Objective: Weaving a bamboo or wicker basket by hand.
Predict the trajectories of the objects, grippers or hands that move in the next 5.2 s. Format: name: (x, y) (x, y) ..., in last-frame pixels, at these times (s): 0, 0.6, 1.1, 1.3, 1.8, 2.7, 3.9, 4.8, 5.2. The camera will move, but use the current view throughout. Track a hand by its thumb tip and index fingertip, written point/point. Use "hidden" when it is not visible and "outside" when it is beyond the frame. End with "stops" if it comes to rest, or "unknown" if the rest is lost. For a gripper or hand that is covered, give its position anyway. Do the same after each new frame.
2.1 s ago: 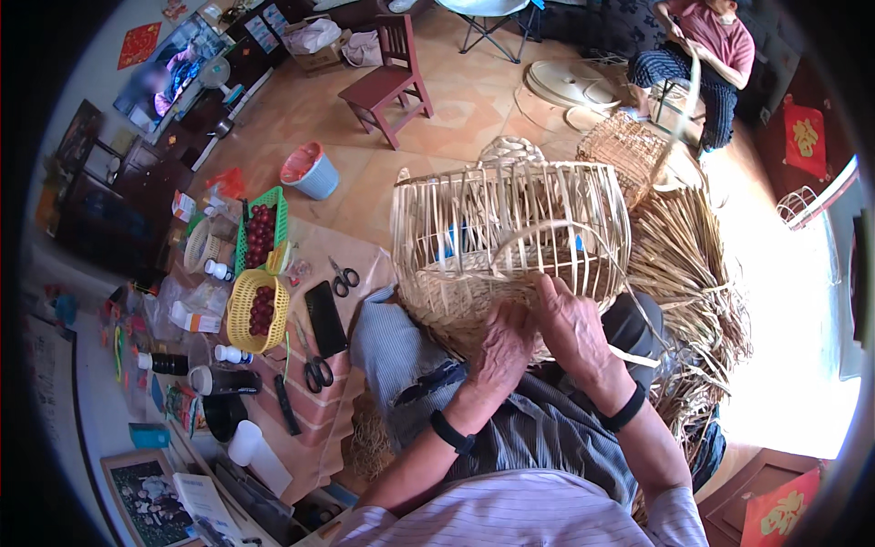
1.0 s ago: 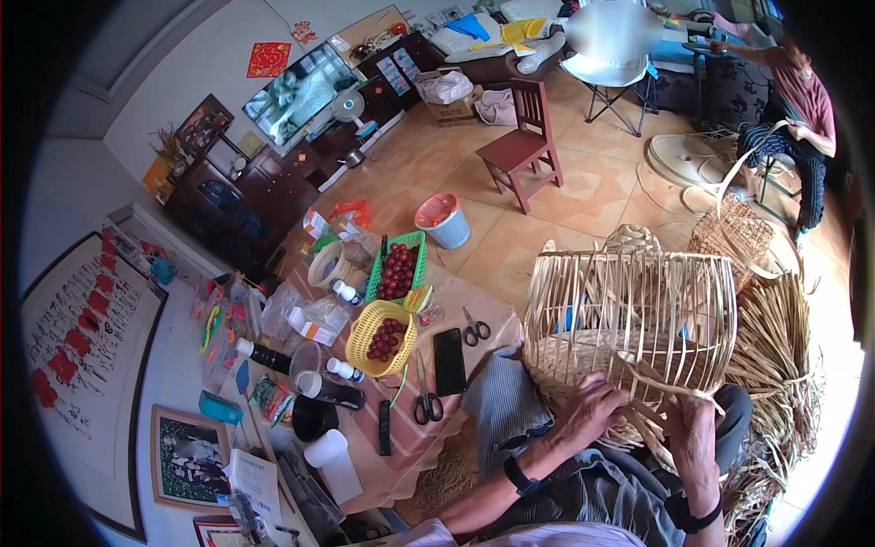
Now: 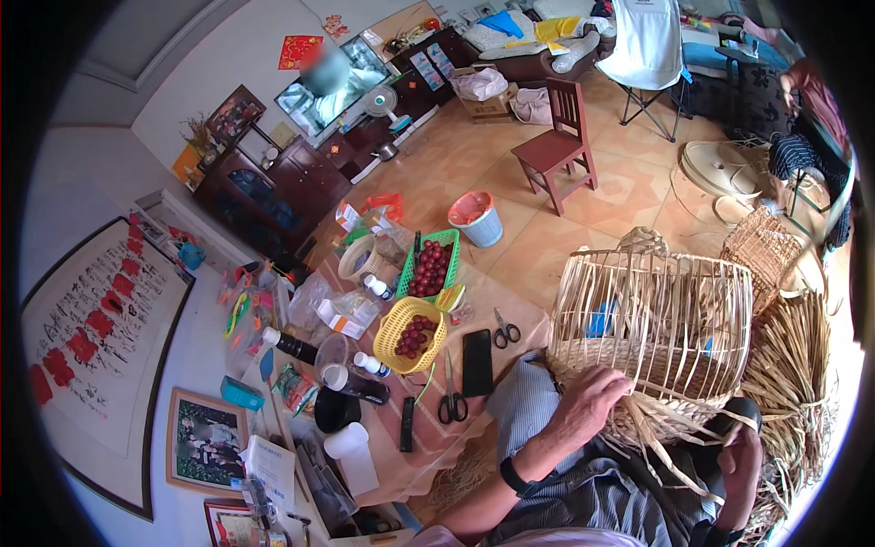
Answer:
left hand: (615, 396)/(628, 381) (618, 398)/(634, 383) (622, 388)/(636, 382) (624, 386)/(638, 380) (622, 387)/(633, 382) (623, 389)/(619, 380) (633, 393)/(637, 371) (638, 393)/(630, 393) (642, 392)/(635, 391)
right hand: (748, 426)/(732, 437) (767, 436)/(753, 442) (640, 440)/(654, 420) (638, 427)/(652, 412) (634, 472)/(637, 474) (649, 423)/(650, 404) (650, 353)/(650, 352) (644, 375)/(647, 369) (662, 403)/(668, 393)

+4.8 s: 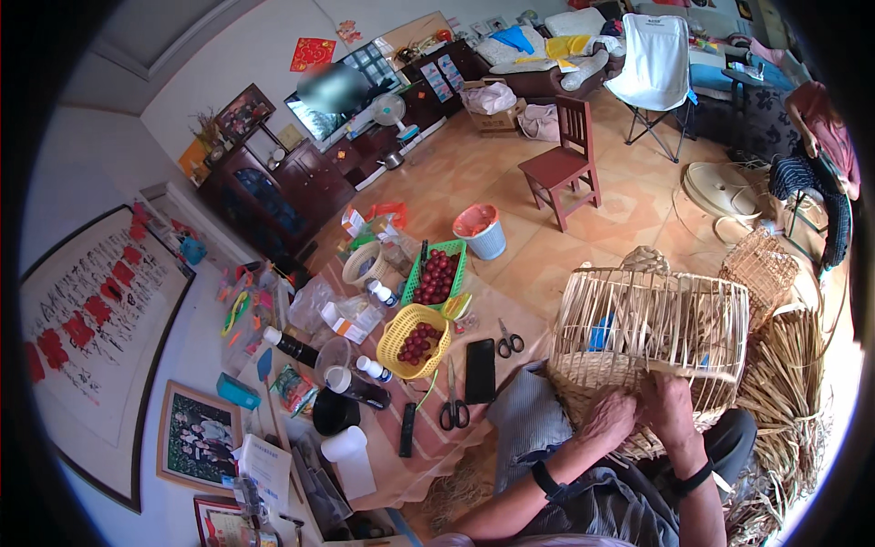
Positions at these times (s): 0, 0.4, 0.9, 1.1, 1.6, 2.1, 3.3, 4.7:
left hand: (637, 404)/(629, 405) (641, 403)/(633, 402) (648, 395)/(635, 400) (647, 398)/(634, 404) (642, 400)/(634, 401) (627, 410)/(632, 402) (627, 411)/(648, 401) (643, 427)/(643, 398)
right hand: (643, 387)/(647, 380) (661, 413)/(667, 403) (667, 417)/(670, 433) (727, 408)/(717, 420) (659, 421)/(666, 409) (643, 412)/(645, 404) (704, 455)/(690, 472) (655, 400)/(660, 386)

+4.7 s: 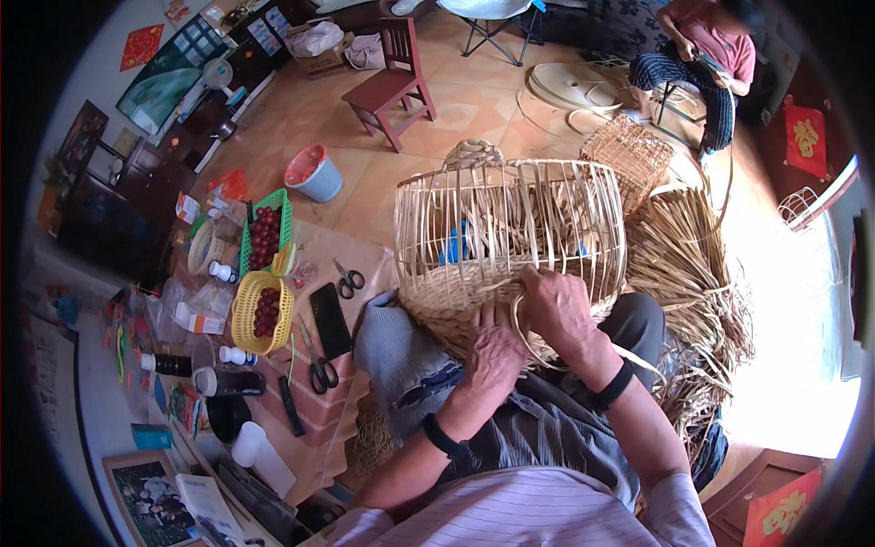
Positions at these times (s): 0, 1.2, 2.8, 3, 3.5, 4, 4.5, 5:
dried straw strand: hidden hidden hidden (660, 391) (672, 388) (630, 394) (558, 386) (543, 380)
left hand: (526, 333)/(514, 303) (366, 327)/(367, 318) (333, 321)/(334, 314) (335, 322)/(337, 315) (350, 319)/(351, 309) (581, 392)/(605, 361) (539, 389)/(537, 382) (511, 336)/(522, 304)
right hand: (529, 303)/(529, 286) (589, 329)/(582, 344) (675, 382)/(677, 378) (649, 403)/(648, 404) (666, 390)/(665, 386) (685, 392)/(675, 391) (571, 405)/(577, 385) (553, 379)/(558, 364)

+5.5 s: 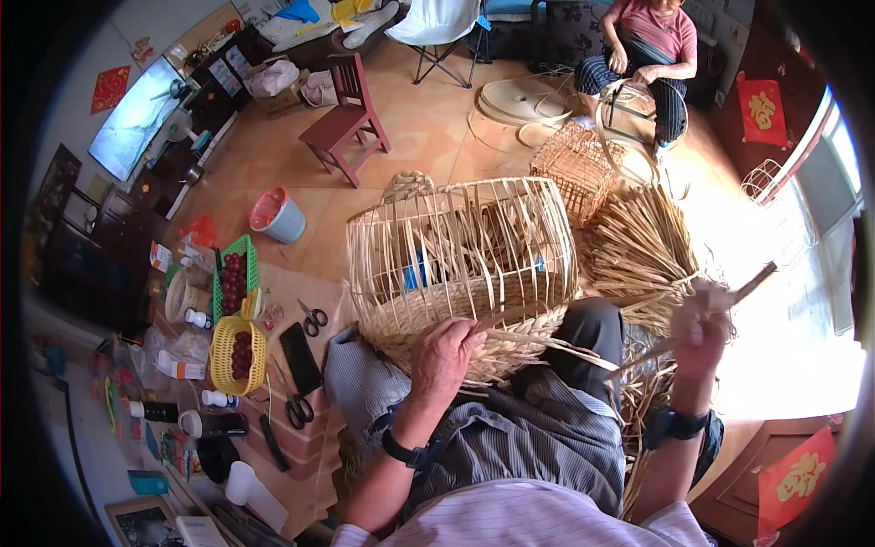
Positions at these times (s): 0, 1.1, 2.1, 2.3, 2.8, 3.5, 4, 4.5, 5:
dried straw strand: (690, 328) (531, 323) (571, 301) (499, 285) (529, 297) (592, 294) (685, 255) (499, 327) (490, 321)
left hand: (483, 335)/(474, 327) (500, 338)/(488, 320) (497, 326)/(492, 326) (497, 323)/(489, 327) (498, 329)/(488, 336) (447, 327)/(449, 328) (445, 329)/(446, 322) (455, 328)/(454, 317) (452, 325)/(447, 295)
right hand: (706, 289)/(687, 297) (493, 305)/(496, 304) (535, 328)/(543, 316) (525, 316)/(526, 307) (533, 323)/(537, 323) (568, 312)/(564, 332) (671, 293)/(663, 274) (518, 341)/(521, 337) (498, 334)/(505, 337)

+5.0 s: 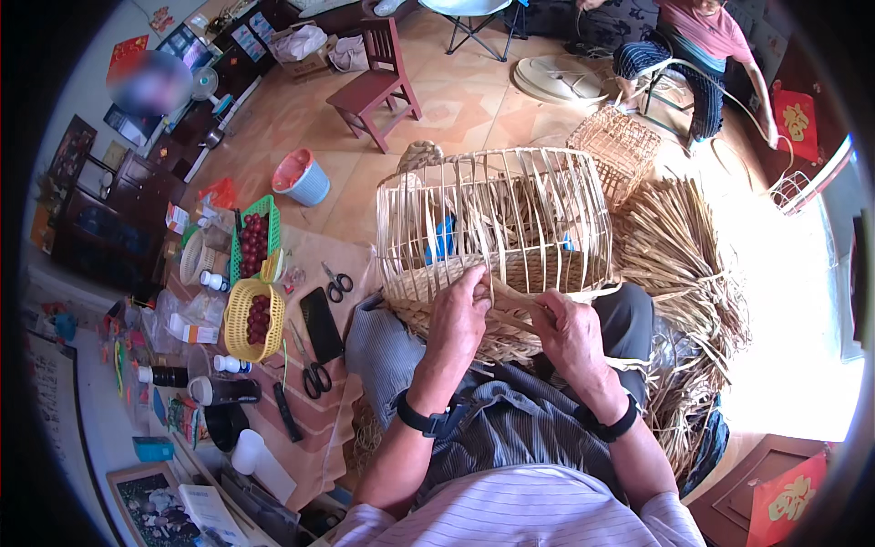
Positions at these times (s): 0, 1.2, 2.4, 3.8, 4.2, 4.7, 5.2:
left hand: (485, 299)/(483, 268) (487, 310)/(497, 289) (497, 319)/(496, 303) (514, 328)/(510, 300) (516, 328)/(514, 301) (477, 293)/(489, 285) (476, 301)/(480, 292)
right hand: (535, 312)/(541, 316) (532, 329)/(542, 319) (625, 278)/(597, 300) (509, 298)/(511, 275) (569, 293)/(569, 288) (583, 292)/(574, 303) (630, 298)/(622, 304)

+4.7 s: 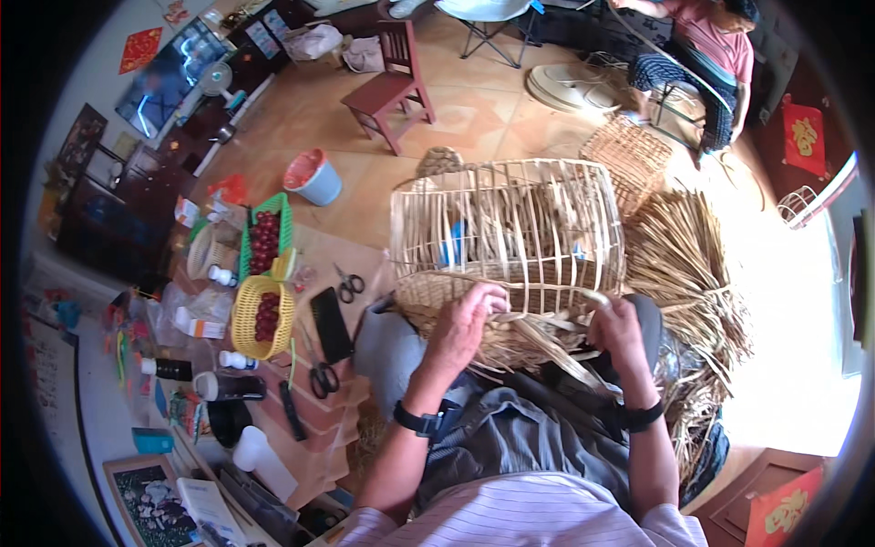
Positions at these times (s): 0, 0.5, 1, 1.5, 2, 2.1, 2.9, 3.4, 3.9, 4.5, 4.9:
large half-woven wicker basket: (507, 260) (518, 255) (523, 247) (526, 246) (516, 243) (516, 243) (519, 242) (516, 256) (507, 259) stops
dried straw strand: hidden hidden hidden hidden hidden (654, 411) (701, 360) (616, 334) (534, 307) (526, 293) (531, 287)
left hand: (491, 300)/(502, 292) (489, 307)/(492, 299) (476, 300)/(473, 298) (461, 288)/(456, 290) (447, 291)/(442, 291) (445, 292)/(442, 292) (468, 292)/(463, 293) (486, 305)/(490, 292) (518, 310)/(518, 301) (517, 300)/(522, 295) (518, 303)/(521, 290)
right hand: (593, 302)/(584, 312) (639, 310)/(631, 314) (719, 376)/(709, 378) (649, 432)/(647, 430) (649, 413)/(652, 412) (644, 411)/(645, 412) (701, 369)/(706, 361) (623, 350)/(632, 342) (544, 330)/(547, 306) (528, 306)/(545, 311) (534, 299)/(536, 298)

